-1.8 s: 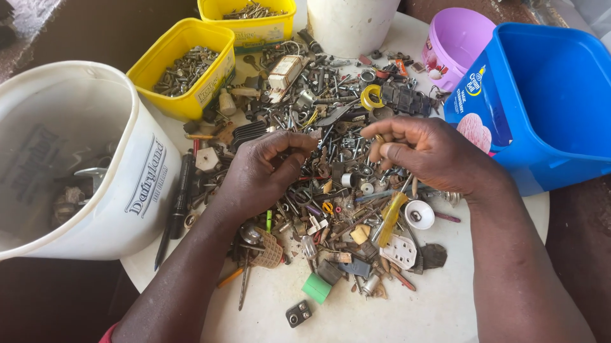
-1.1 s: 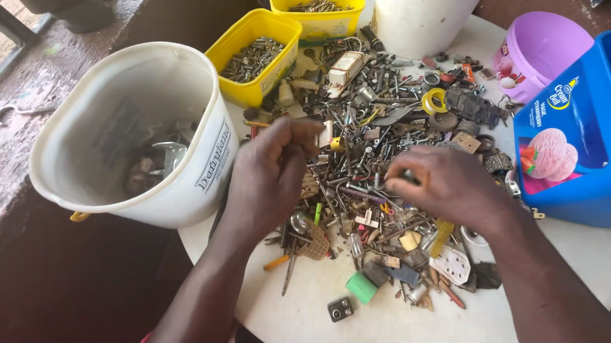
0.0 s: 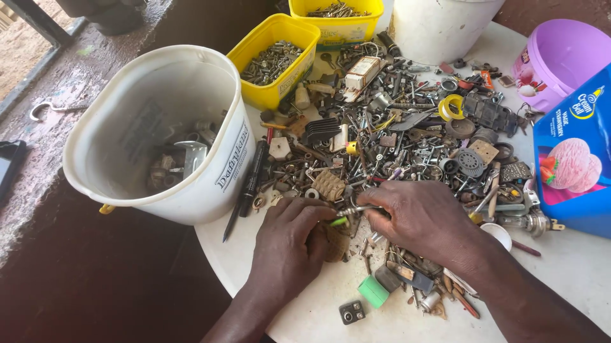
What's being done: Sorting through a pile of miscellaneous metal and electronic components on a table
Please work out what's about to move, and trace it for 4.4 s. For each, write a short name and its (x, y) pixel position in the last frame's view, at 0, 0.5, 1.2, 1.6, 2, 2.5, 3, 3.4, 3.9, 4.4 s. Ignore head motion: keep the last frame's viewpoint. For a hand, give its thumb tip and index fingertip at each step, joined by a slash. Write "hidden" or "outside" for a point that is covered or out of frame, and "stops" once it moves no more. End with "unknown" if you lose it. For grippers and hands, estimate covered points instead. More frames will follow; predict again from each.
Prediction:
small cream plastic block: (340, 138) (340, 138) (340, 138) (340, 138) (340, 138) (340, 138) (340, 138) (340, 138) (379, 178) hidden
brown perforated board piece: (328, 185) (328, 184) hidden hidden hidden (335, 207) stops
left hand: (314, 231)/(332, 215) (293, 203)/(302, 179) (330, 172)/(348, 137) (359, 185)/(394, 154) (367, 193)/(396, 202) (354, 169)/(356, 137) (355, 181)/(352, 175) (316, 144)/(338, 128) (375, 183)/(391, 153) (409, 200)/(435, 185)
right hand: (371, 212)/(362, 199) (378, 193)/(369, 160) (398, 165)/(417, 183) (425, 142)/(425, 141) (404, 152)/(402, 127) (424, 177)/(427, 180) (417, 147)/(397, 140) (433, 151)/(409, 155) (432, 145)/(417, 140) (445, 143)/(433, 135)

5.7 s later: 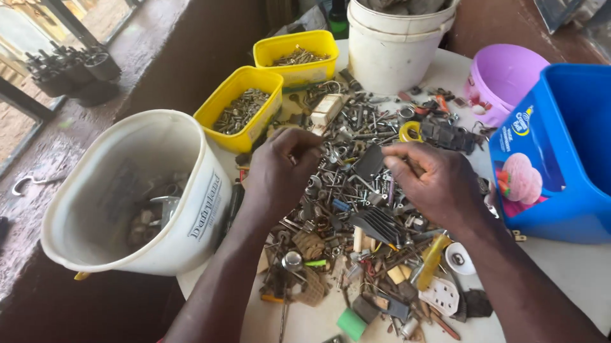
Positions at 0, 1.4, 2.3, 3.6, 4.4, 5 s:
left hand: (322, 158)/(323, 148) (327, 183)/(324, 174) (309, 173)/(313, 181) (311, 138)/(308, 128) (325, 142)/(328, 133) (340, 157)/(342, 155)

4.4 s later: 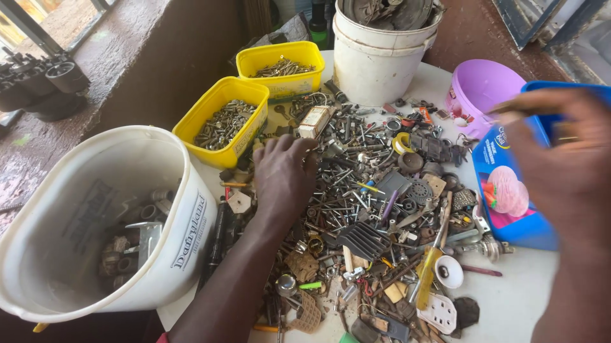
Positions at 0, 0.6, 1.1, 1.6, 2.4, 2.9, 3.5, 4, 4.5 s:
left hand: (316, 155)/(319, 145) (331, 169)/(333, 167) (312, 150)/(310, 131) (284, 147)/(295, 138) (283, 149)/(281, 133) (292, 159)/(287, 148) (300, 160)/(294, 158) (304, 162)/(295, 160) (303, 164)/(296, 162)
right hand: (505, 114)/(506, 108) (418, 142)/(413, 138) (366, 165)/(366, 164) unknown

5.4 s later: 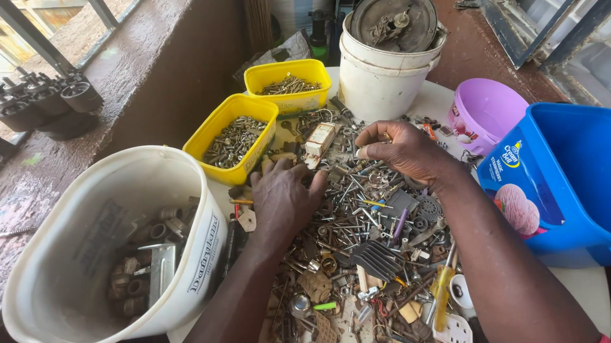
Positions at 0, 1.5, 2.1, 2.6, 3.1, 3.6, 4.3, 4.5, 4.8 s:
flat dark grey rectangular plate: (401, 204) (401, 204) (401, 204) (401, 204) (401, 204) (401, 204) (396, 216) (395, 216) (424, 177)
short silver bolt: hidden (366, 196) (593, 131) hidden hidden hidden hidden hidden hidden
left hand: (325, 167)/(316, 173) (369, 209)/(355, 180) (337, 155)/(347, 148) (338, 167)/(344, 160) (390, 198)/(374, 189) (392, 222)/(383, 200) (328, 204)/(324, 187) (313, 192)/(321, 187) (308, 182)/(319, 182)
right hand: (363, 153)/(357, 143) (373, 204)/(362, 184) (590, 146)/(592, 125) (461, 162)/(454, 152) (389, 213)/(378, 187) (603, 141)/outside (394, 219)/(389, 194) (404, 216)/(402, 210) (430, 174)/(432, 167)

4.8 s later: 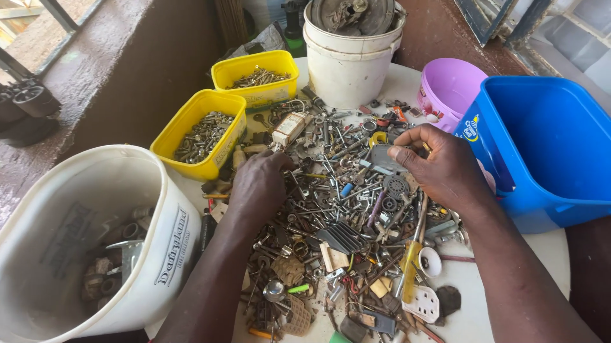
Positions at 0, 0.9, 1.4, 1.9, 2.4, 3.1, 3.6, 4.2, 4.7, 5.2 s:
black ribbed plastic comb piece: (341, 237) (341, 237) (341, 237) (341, 237) (341, 237) (341, 237) (341, 237) (341, 237) (341, 237) (331, 209)
flat dark grey rectangular plate: (388, 157) (411, 171) (396, 156) (391, 185) (366, 177) stops
small cream plastic block: (333, 256) (333, 256) (333, 256) (333, 256) (333, 256) (333, 256) (333, 256) (333, 256) (333, 256) (333, 229)
left hand: (280, 172)/(292, 171) (346, 203)/(335, 190) (328, 197)/(358, 182) (337, 197)/(323, 176) (332, 181)/(345, 171) (357, 216)/(343, 218) (359, 223)/(336, 221) (358, 215)/(337, 221) (361, 219)/(344, 220) (332, 219)/(340, 209)
right hand: (393, 153)/(395, 147) (419, 159)/(404, 155) (406, 153)/(393, 140) (399, 174)/(385, 174) (408, 149)/(397, 137) (384, 191)/(371, 191) (464, 149)/(437, 137) (416, 189)/(414, 189) (538, 147)/(534, 136) (369, 208)/(363, 201)

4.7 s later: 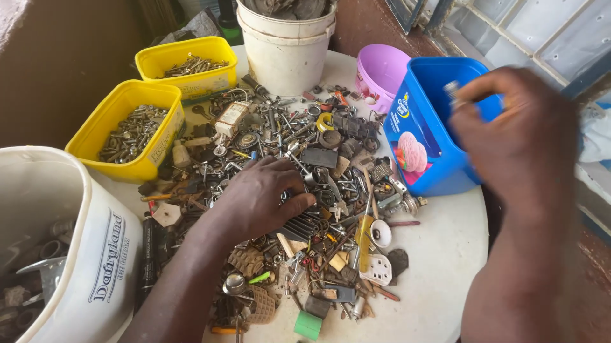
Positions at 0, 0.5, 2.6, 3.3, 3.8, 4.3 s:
black ribbed plastic comb piece: (298, 227) (287, 192) (264, 158) stops
small cream plastic block: (291, 245) (291, 211) (267, 176) stops
left hand: (318, 198)/(301, 202) (289, 202)/(296, 192) (232, 180)/(247, 178) (205, 170)/(221, 152) (306, 218)/(301, 172) (334, 227)/(328, 180)
right hand: (461, 114)/(457, 105) (324, 185)/(318, 181) unknown

